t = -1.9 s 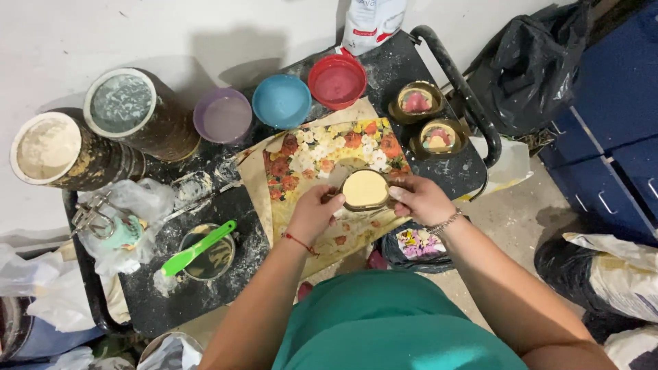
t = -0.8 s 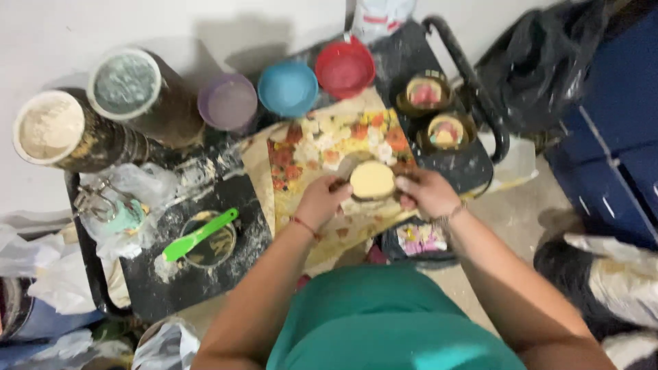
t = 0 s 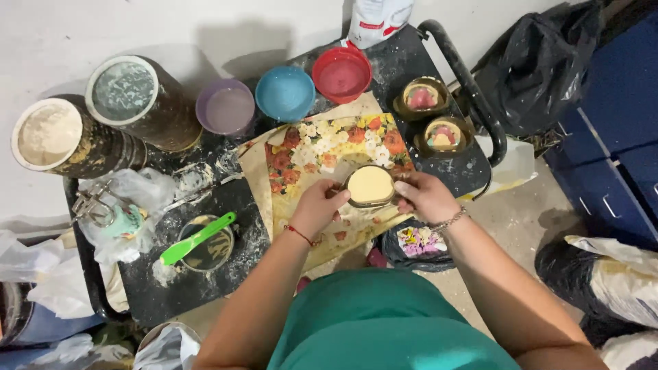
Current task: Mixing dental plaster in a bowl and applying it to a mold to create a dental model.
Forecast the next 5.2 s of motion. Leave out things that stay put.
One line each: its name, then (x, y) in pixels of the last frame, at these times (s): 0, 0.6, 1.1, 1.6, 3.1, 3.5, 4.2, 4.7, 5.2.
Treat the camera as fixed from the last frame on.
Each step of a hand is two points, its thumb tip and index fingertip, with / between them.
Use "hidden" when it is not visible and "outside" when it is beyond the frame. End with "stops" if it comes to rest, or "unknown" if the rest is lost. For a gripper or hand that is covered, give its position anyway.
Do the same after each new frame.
left hand: (349, 189)/(339, 187) (316, 229)/(299, 207) (219, 257)/(174, 229) (234, 242)/(191, 208) (238, 243)/(195, 205) (247, 245)/(196, 207) (238, 241)/(195, 206) (241, 240)/(193, 208) (315, 221)/(293, 196)
right hand: (397, 182)/(395, 183) (377, 171)/(398, 181) (291, 183)/(300, 193) (260, 249)/(240, 240) (415, 197)/(397, 187) (272, 237)/(249, 227) (262, 262)/(224, 243) (262, 263)/(235, 239) (409, 169)/(408, 158)

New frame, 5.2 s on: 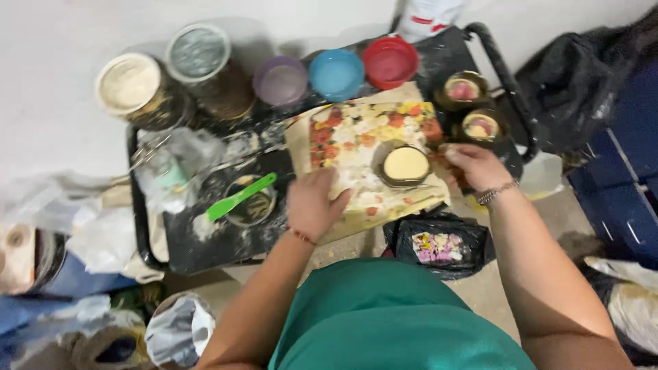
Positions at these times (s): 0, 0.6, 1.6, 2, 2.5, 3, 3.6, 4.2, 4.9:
left hand: (352, 193)/(333, 168) (385, 170)/(374, 168) (384, 171)/(372, 170) (386, 169)/(375, 170) (384, 170)/(372, 170) (375, 171)/(359, 161) (269, 204)/(248, 185) (273, 211)/(243, 167) (279, 210)/(245, 165)
right hand: (444, 156)/(443, 147) (423, 169)/(424, 166) (426, 172)/(426, 168) (427, 171)/(426, 169) (425, 171)/(425, 168) (428, 158)/(430, 170) (356, 149)/(365, 166) (299, 211)/(276, 203) (360, 183)/(344, 181)

